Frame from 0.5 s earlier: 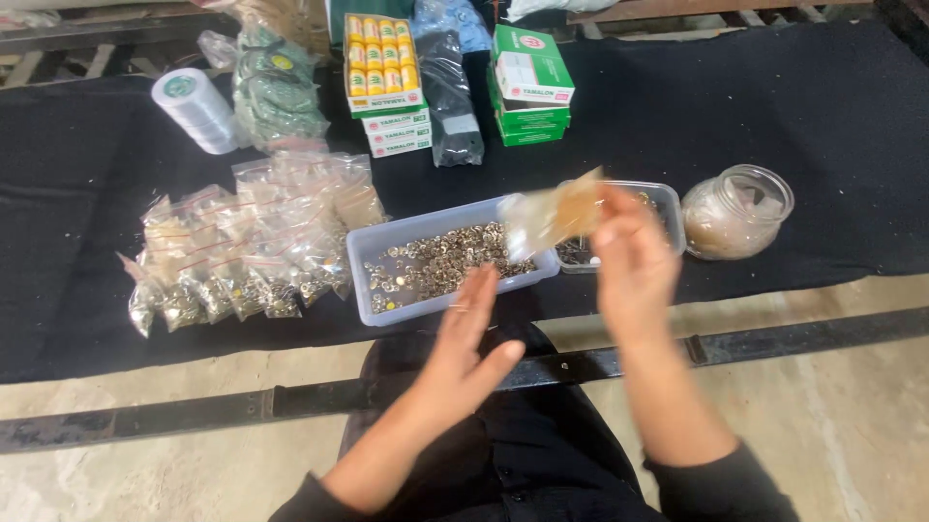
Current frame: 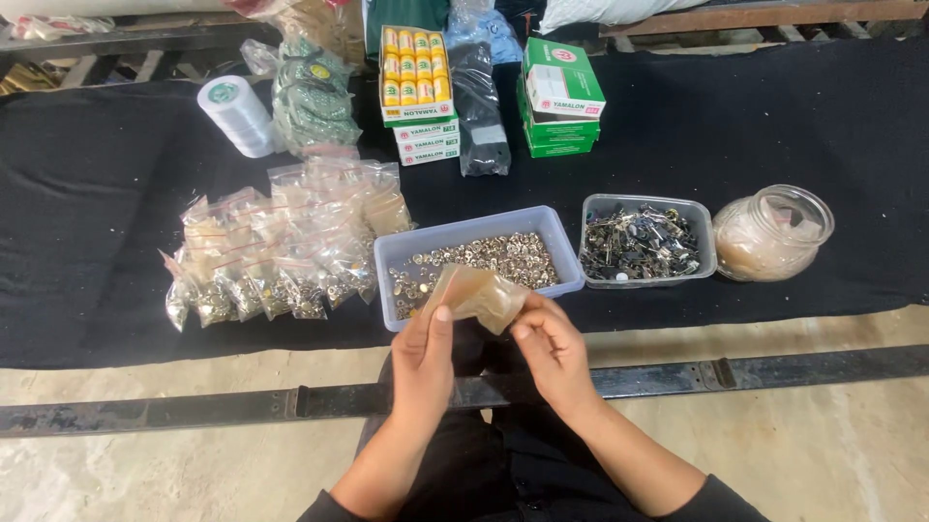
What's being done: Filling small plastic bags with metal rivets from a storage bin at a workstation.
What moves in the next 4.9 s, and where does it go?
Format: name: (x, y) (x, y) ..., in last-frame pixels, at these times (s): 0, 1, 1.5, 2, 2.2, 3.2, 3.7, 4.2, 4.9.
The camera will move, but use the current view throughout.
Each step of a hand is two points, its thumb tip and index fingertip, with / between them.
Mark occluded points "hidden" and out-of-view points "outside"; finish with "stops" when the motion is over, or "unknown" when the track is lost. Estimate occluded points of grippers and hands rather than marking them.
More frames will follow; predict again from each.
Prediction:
small clear plastic zip bag: (476, 296) hidden hidden (486, 442) (481, 447) (436, 413) (367, 351) (410, 232) (427, 246)
left hand: (449, 305)/(460, 281) (497, 407)/(492, 396) (513, 446)/(513, 410) (499, 479)/(516, 433) (496, 486)/(485, 456) (445, 443)/(458, 402) (397, 351)/(389, 313) (427, 236)/(404, 209) (448, 251)/(429, 222)
right hand: (519, 327)/(520, 332) (501, 412)/(493, 409) (510, 466)/(519, 456) (516, 481)/(476, 455) (512, 484)/(518, 479) (512, 277)/(540, 303) (451, 260)/(452, 268) (454, 312)/(444, 274) (475, 277)/(465, 275)

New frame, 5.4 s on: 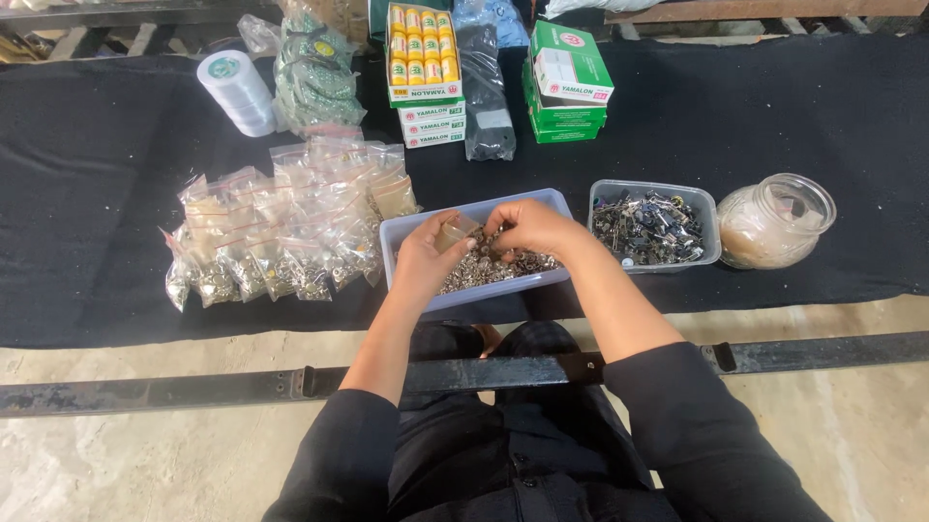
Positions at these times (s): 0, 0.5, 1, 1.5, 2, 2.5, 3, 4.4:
pinch of silver metal rivets: (491, 238) (473, 221) (468, 227) (468, 226) (466, 227) (466, 233) hidden hidden
left hand: (474, 245)/(459, 216) (481, 257)/(466, 229) (477, 255)/(464, 232) (478, 255)/(464, 232) (478, 256)/(464, 234) (478, 255)/(465, 235) (471, 256)/(463, 236) (466, 244)/(454, 218)
right hand: (495, 247)/(486, 234) (476, 231)/(464, 218) (474, 231)/(461, 222) (476, 231)/(461, 221) (476, 231)/(459, 221) (477, 230)/(462, 223) (466, 245)/(474, 242) (499, 266)/(485, 253)

